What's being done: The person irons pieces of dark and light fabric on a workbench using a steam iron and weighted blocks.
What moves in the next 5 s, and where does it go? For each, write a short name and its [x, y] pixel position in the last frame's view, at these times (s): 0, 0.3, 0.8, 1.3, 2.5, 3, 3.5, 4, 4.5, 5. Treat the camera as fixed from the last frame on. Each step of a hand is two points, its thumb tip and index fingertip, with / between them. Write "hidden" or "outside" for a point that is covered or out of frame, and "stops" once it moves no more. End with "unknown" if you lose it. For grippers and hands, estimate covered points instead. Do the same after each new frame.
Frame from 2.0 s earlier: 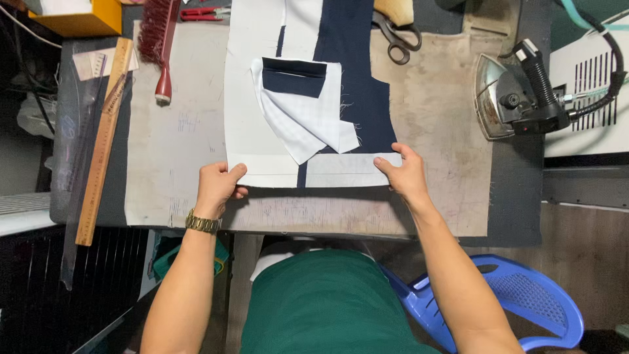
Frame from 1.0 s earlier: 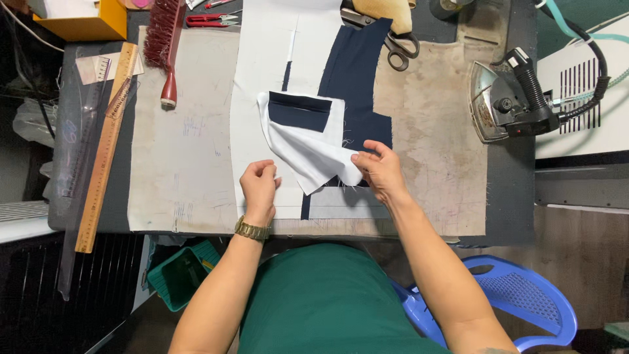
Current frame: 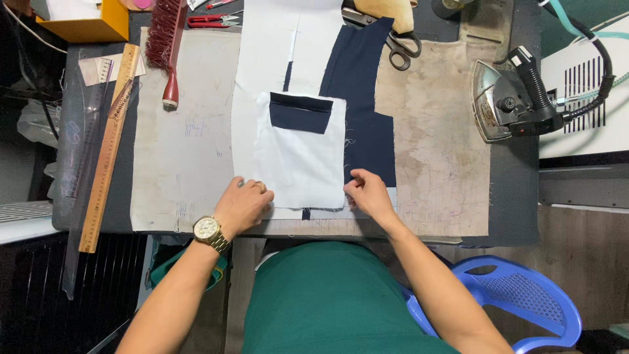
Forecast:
left hand: [268, 207]/[266, 200] [247, 188]/[220, 173] [266, 153]/[272, 138] [250, 100]/[245, 80] [297, 122]/[304, 111] [303, 110]/[305, 105] [310, 112]/[311, 110] [316, 110]/[317, 110] stops
right hand: [341, 190]/[347, 176] [377, 182]/[399, 168] [334, 149]/[330, 139] [331, 126]/[337, 112] [321, 123]/[318, 113] [318, 117]/[319, 104] [320, 119]/[326, 102] [325, 119]/[332, 101] [337, 120]/[345, 103] [516, 131]/[526, 116]

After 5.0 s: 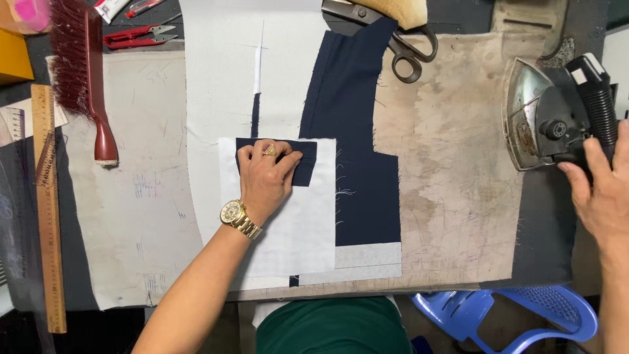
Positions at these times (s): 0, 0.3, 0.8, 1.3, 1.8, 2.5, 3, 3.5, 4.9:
steam iron with teal hose: [560, 118] [561, 120] [373, 202] [338, 195] [332, 181] [315, 163] [306, 161] [283, 160] [273, 154]
left hand: [293, 155]/[300, 156] [293, 155]/[300, 157] [296, 155]/[298, 155] [292, 153]/[293, 153] [267, 153]/[269, 153] [249, 154]/[252, 147] [242, 153]/[245, 144] [205, 146]/[208, 135] outside
right hand: [569, 162]/[586, 143] [571, 101]/[587, 90] [372, 181]/[385, 181] [321, 184]/[346, 183] [306, 183]/[335, 179] [282, 178]/[317, 169] [273, 176]/[308, 168] [242, 176]/[282, 169] [222, 169]/[267, 161]

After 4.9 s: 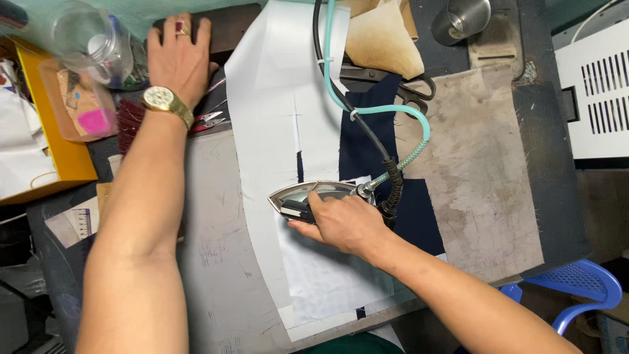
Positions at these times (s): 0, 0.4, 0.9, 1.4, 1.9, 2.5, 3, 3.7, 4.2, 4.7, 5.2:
steam iron with teal hose: [319, 204] [318, 208] [323, 218] [327, 222] [316, 212] [366, 205] [336, 209] [309, 218] [335, 211] stops
dark brown rectangular weight block: [211, 34] [175, 69] [210, 280] [206, 265] [206, 257] [205, 259] [205, 259] [205, 256] [195, 256] [222, 245] [210, 251]
left hand: [218, 65]/[205, 25] [185, 91]/[171, 97] [229, 287]/[203, 283] [222, 274]/[199, 263] [220, 271]/[198, 262] [220, 272]/[198, 262] [219, 270]/[196, 262] [220, 268]/[199, 255] [231, 231]/[228, 222] [325, 127]/[335, 105] [229, 268]/[211, 245]
right hand: [291, 227]/[324, 211] [292, 224]/[323, 210] [297, 230]/[325, 217] [308, 225]/[338, 216] [294, 227]/[324, 210] [362, 224]/[389, 205] [326, 227]/[356, 209] [293, 231]/[323, 219] [325, 234]/[351, 219] stops

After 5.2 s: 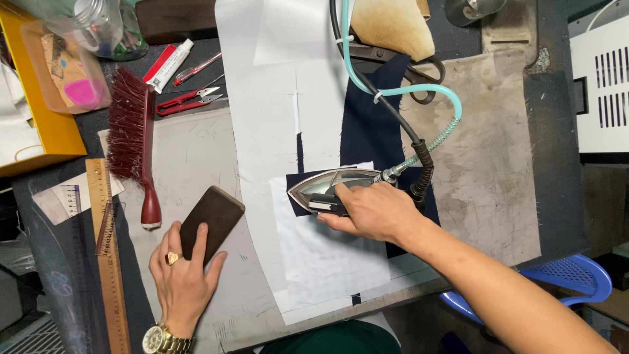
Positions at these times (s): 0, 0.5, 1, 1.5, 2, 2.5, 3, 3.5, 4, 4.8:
steam iron with teal hose: [337, 195] [338, 194] [320, 196] [338, 197] [341, 193] [341, 191] [340, 192] [338, 189] [341, 189] [316, 200]
dark brown rectangular weight block: [205, 231] [339, 146] [330, 143] stops
dark brown rectangular weight block: hidden hidden hidden hidden hidden [343, 27] [343, 21] outside [363, 20] [187, 265]
scorched tan pressing cloth: [391, 26] [391, 26] [391, 26] [391, 26] [391, 26] [391, 26] [397, 5] outside outside [391, 34]
left hand: [225, 249]/[207, 225] [339, 161]/[349, 145] [212, 194]/[211, 217] [194, 164]/[197, 181] [360, 35]/[361, 33] [346, 37]/outside [352, 35]/outside outside outside [220, 244]/[184, 221]
right hand: [324, 220]/[350, 205] [323, 220]/[349, 203] [300, 218]/[329, 204] [319, 210]/[347, 196] [314, 213]/[344, 198] [313, 213]/[344, 203] [313, 214]/[345, 203] [314, 211]/[345, 198] [321, 204]/[349, 198] [291, 216]/[323, 203]

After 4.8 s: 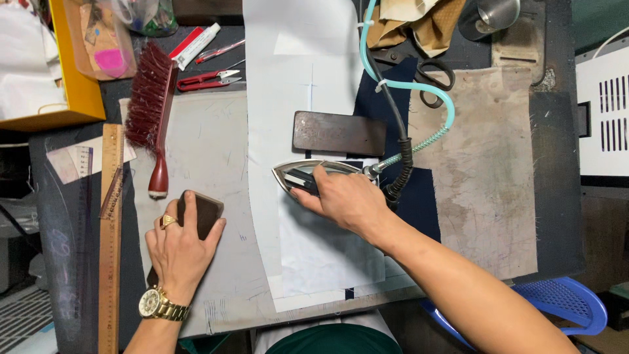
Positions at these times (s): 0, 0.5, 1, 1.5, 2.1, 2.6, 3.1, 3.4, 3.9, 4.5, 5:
steam iron with teal hose: [320, 184] [331, 189] [338, 188] [305, 186] [337, 185] [308, 184] [294, 186] [324, 187] [354, 187] [335, 184] [319, 185]
dark brown rectangular weight block: [187, 236] [177, 246] stops
left hand: [222, 219]/[190, 192] [192, 225]/[184, 208] stops
right hand: [294, 195]/[326, 188] [311, 190]/[343, 186] [324, 203]/[352, 195] [279, 201]/[312, 191] [324, 195]/[353, 188] [287, 198]/[317, 189] [268, 196]/[302, 189] [308, 192]/[339, 185] [342, 190]/[368, 185] [321, 192]/[348, 183] [301, 197]/[330, 183]

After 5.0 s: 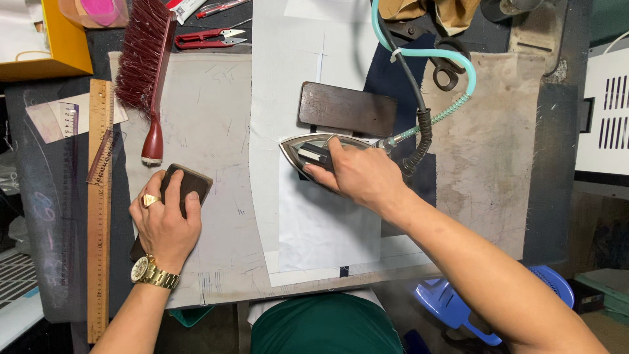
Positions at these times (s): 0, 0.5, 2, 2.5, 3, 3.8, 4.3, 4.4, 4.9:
steam iron with teal hose: [327, 159] [312, 162] [492, 211] [493, 208] [453, 233] [281, 237] [282, 311] [299, 323] [344, 235]
dark brown rectangular weight block: [347, 109] [347, 109] [347, 109] [300, 89] [182, 178] [179, 164] [265, 228] [270, 256] [257, 282]
dark brown rectangular weight block: [172, 212] [173, 212] [334, 158] [327, 156] stops
left hand: [192, 191]/[181, 173] [192, 192]/[180, 172] [350, 166]/[358, 153] [298, 127]/[299, 87] [298, 260]/[301, 261] [209, 173]/[186, 148] [273, 250]/[290, 230] [278, 271]/[297, 255] [271, 299]/[286, 282]
right hand: [309, 170]/[338, 158] [291, 176]/[320, 161] [499, 192]/[509, 203] [496, 189]/[507, 206] [454, 222]/[457, 227] [255, 248]/[292, 245] [255, 342]/[288, 327] [280, 350]/[313, 337] [331, 243]/[361, 236]

